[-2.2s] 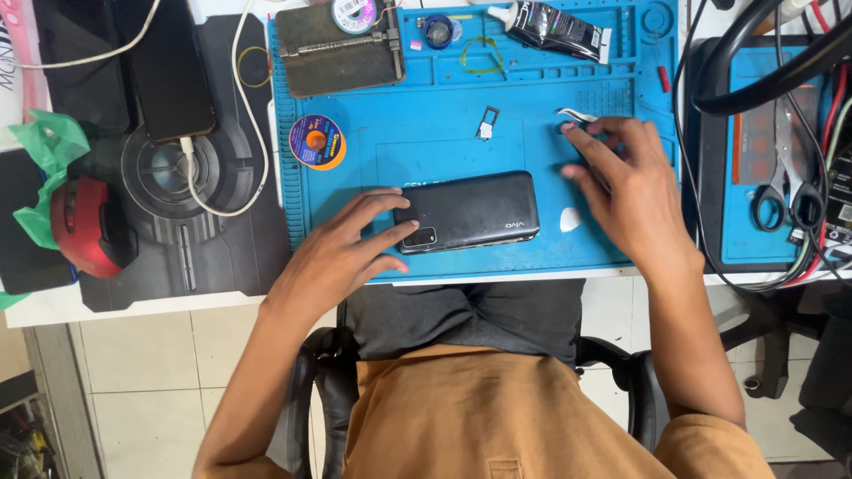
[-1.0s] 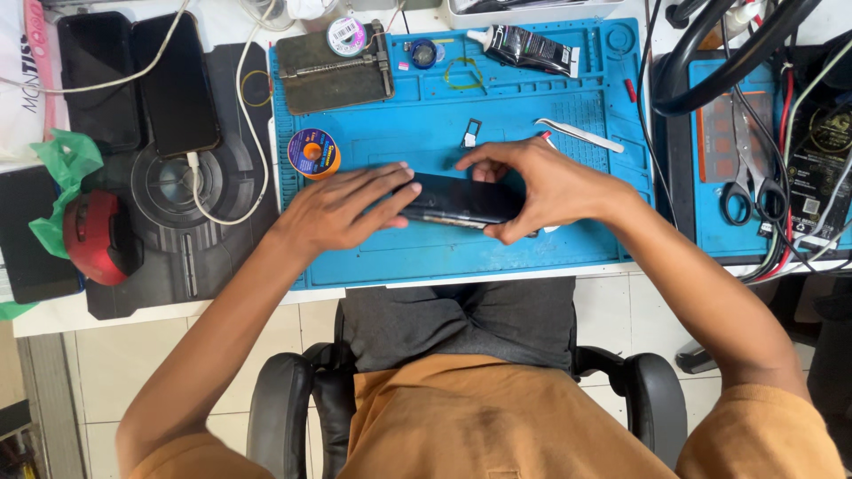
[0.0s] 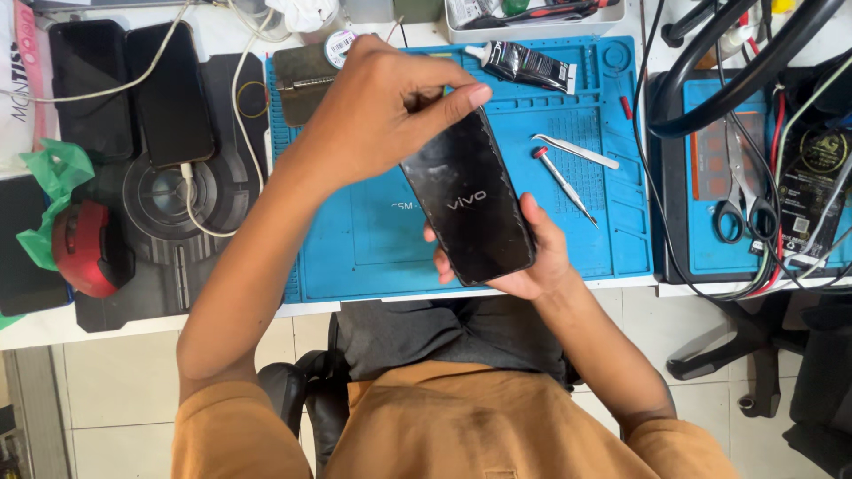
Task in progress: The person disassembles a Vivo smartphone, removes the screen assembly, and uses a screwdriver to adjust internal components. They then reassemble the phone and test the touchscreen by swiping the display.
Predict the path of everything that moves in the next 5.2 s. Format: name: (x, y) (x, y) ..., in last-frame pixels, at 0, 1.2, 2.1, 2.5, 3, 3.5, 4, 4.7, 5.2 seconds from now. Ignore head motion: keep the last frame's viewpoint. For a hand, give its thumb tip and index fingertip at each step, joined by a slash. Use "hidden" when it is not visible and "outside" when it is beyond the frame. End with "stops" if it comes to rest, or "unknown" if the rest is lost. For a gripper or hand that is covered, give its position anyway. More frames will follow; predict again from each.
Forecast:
black Vivo smartphone: (466, 193) (458, 228) (486, 245) (487, 250) (480, 241) (464, 238) (464, 239) (471, 236) (486, 237)
left hand: (480, 98)/(467, 92) (385, 190)/(389, 174) (407, 228)/(409, 213) (411, 237)/(408, 224) (436, 240)/(432, 228) (445, 244)/(441, 231) (445, 249)/(445, 234) (433, 242)/(429, 230) (499, 247)/(495, 230)
right hand: (534, 191)/(438, 195) (560, 248)/(530, 221) (567, 247)/(561, 228) (570, 245)/(562, 229) (529, 246)/(528, 222) (474, 247)/(482, 228) (474, 247)/(481, 235) (507, 244)/(518, 226) (511, 240)/(519, 228)

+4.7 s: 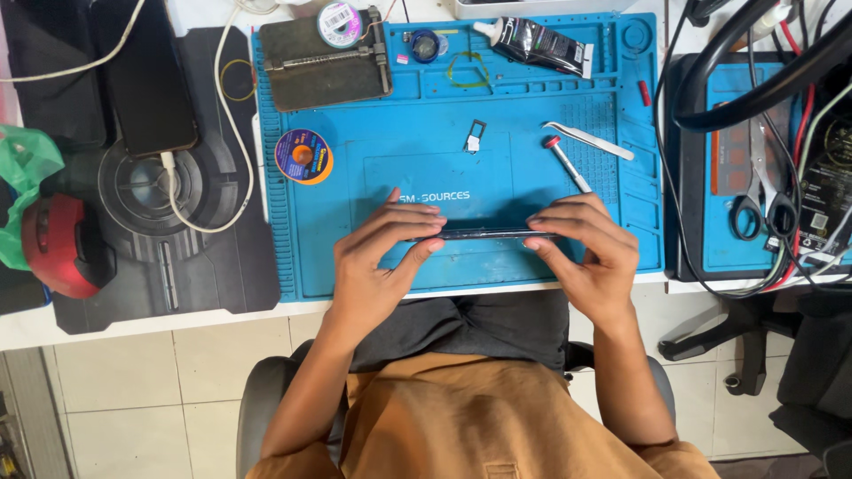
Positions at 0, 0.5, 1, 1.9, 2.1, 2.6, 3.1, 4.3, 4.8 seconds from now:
black Vivo smartphone: (482, 234) (498, 235) (508, 229) (534, 258) (523, 268) (525, 264) (528, 273) (476, 248) (455, 245)
left hand: (442, 241)/(438, 229) (512, 247)/(510, 229) (514, 237)/(513, 223) (514, 256)/(511, 234) (526, 273)/(527, 251) (519, 266)/(507, 246) (524, 291)/(523, 261) (446, 271)/(435, 234) (429, 250)/(425, 238)
right hand: (520, 242)/(533, 224) (525, 238)/(534, 227) (532, 238)/(547, 210) (555, 266)/(577, 244) (526, 268)/(549, 250) (535, 278)/(558, 252) (540, 278)/(563, 259) (484, 263)/(490, 241) (451, 258)/(462, 240)

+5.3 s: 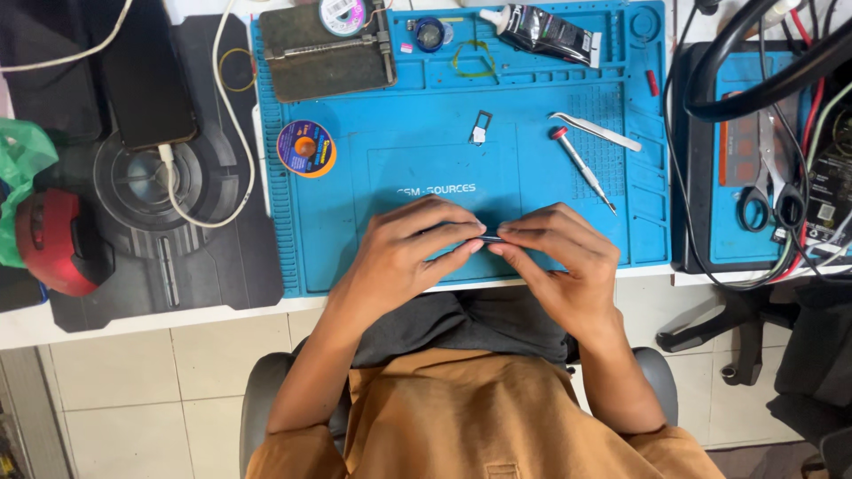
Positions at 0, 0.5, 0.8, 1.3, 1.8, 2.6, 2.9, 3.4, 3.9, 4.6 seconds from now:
black Vivo smartphone: (479, 238) (491, 242) (502, 242) (509, 243) (534, 249) (523, 254) (529, 259) (526, 253) (494, 213) (495, 197)
left hand: (481, 243)/(473, 232) (482, 249)/(476, 236) (515, 252)/(511, 240) (517, 251)/(516, 240) (529, 265)/(533, 248) (492, 252)/(487, 223) (516, 254)/(507, 232) (517, 246)/(508, 230) (452, 146)/(453, 133) (449, 134)/(463, 110)
right hand: (495, 249)/(504, 233) (512, 254)/(527, 230) (527, 253)/(540, 236) (541, 256)/(559, 235) (555, 264)/(575, 246) (545, 254)/(558, 230) (547, 261)/(561, 233) (533, 250)/(549, 225) (561, 204)/(506, 170) (584, 195)/(480, 174)

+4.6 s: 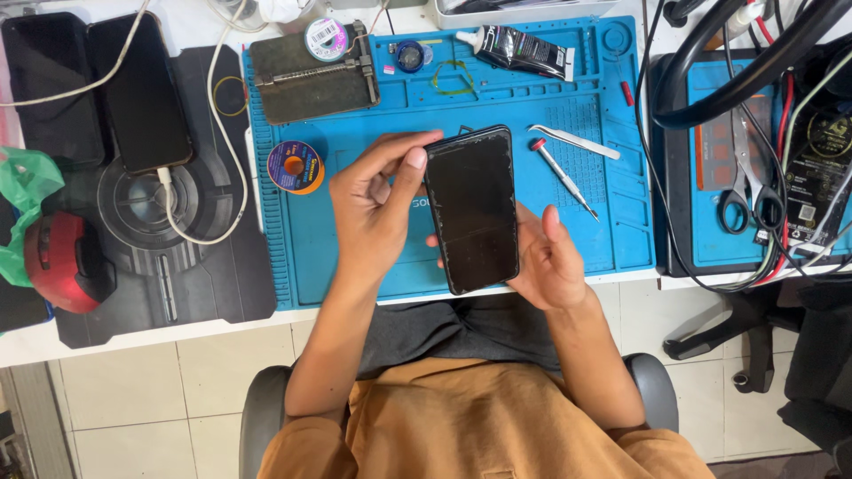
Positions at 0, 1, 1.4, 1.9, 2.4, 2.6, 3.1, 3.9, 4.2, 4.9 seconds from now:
black Vivo smartphone: (473, 209) (477, 198) (475, 198) (476, 200) (478, 203) (478, 204) (482, 245) (474, 214) (465, 209) (475, 208)
left hand: (425, 152)/(438, 129) (431, 160)/(443, 140) (427, 158)/(442, 139) (427, 160)/(443, 143) (431, 167)/(443, 152) (431, 170)/(443, 154) (464, 205)/(471, 144) (418, 171)/(438, 130) (452, 177)/(432, 135) (516, 250)/(413, 110)
right hand: (556, 205)/(461, 188) (494, 247)/(460, 183) (493, 250)/(459, 184) (496, 251)/(459, 187) (500, 258)/(465, 187) (500, 259)/(463, 190) (553, 197)/(461, 237) (572, 245)/(486, 185) (533, 258)/(484, 197) (559, 231)/(484, 193)

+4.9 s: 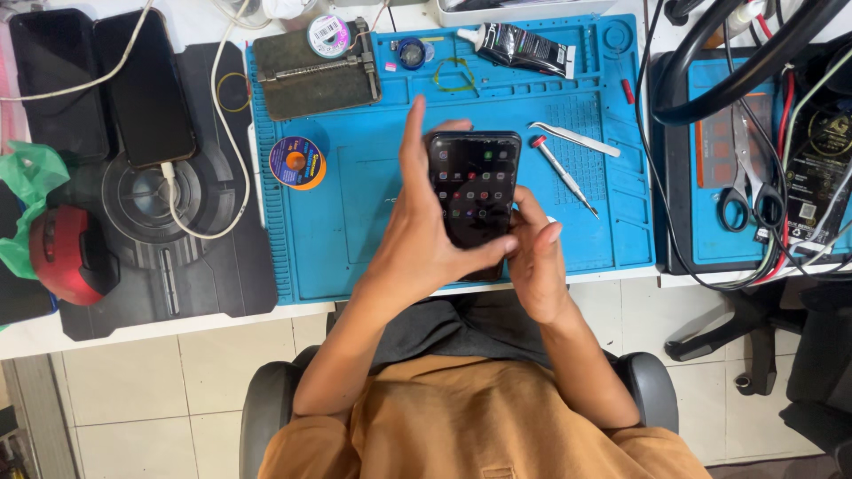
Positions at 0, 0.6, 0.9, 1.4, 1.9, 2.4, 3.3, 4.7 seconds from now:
black Vivo smartphone: (474, 202) (469, 194) (458, 195) (457, 205) (469, 211) (467, 211) (488, 239) (479, 239)
left hand: (514, 243)/(413, 104) (472, 264)/(440, 167) (456, 265)/(432, 170) (454, 269)/(436, 178) (460, 277)/(443, 184) (455, 272)/(445, 181) (433, 266)/(490, 189) (470, 297)/(427, 168)
right hand: (557, 225)/(483, 188) (559, 211)/(488, 166) (534, 206)/(490, 160) (546, 185)/(572, 154) (546, 188)/(587, 119) (519, 233)/(515, 171) (524, 263)/(516, 134) (526, 231)/(548, 218)

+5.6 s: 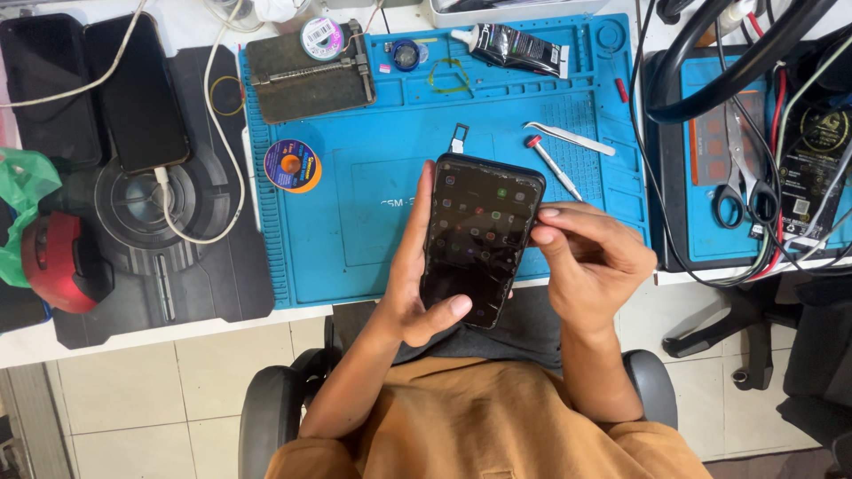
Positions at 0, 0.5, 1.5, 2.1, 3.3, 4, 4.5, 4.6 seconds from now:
black Vivo smartphone: (481, 239) (477, 241) (482, 244) (486, 247) (468, 236) (429, 206) (374, 180) (368, 181)
left hand: (469, 297)/(423, 171) (457, 299)/(437, 174) (450, 294)/(453, 162) (443, 289)/(462, 165) (413, 253)/(468, 168) (380, 239)/(414, 149) (319, 245)/(334, 141) (319, 246)/(329, 141)
right hand: (537, 224)/(550, 213) (543, 205)/(545, 215) (548, 205)/(552, 216) (559, 215)/(555, 230) (521, 234)/(516, 242) (540, 251)/(559, 252) (543, 207)/(553, 185) (544, 198)/(549, 178)

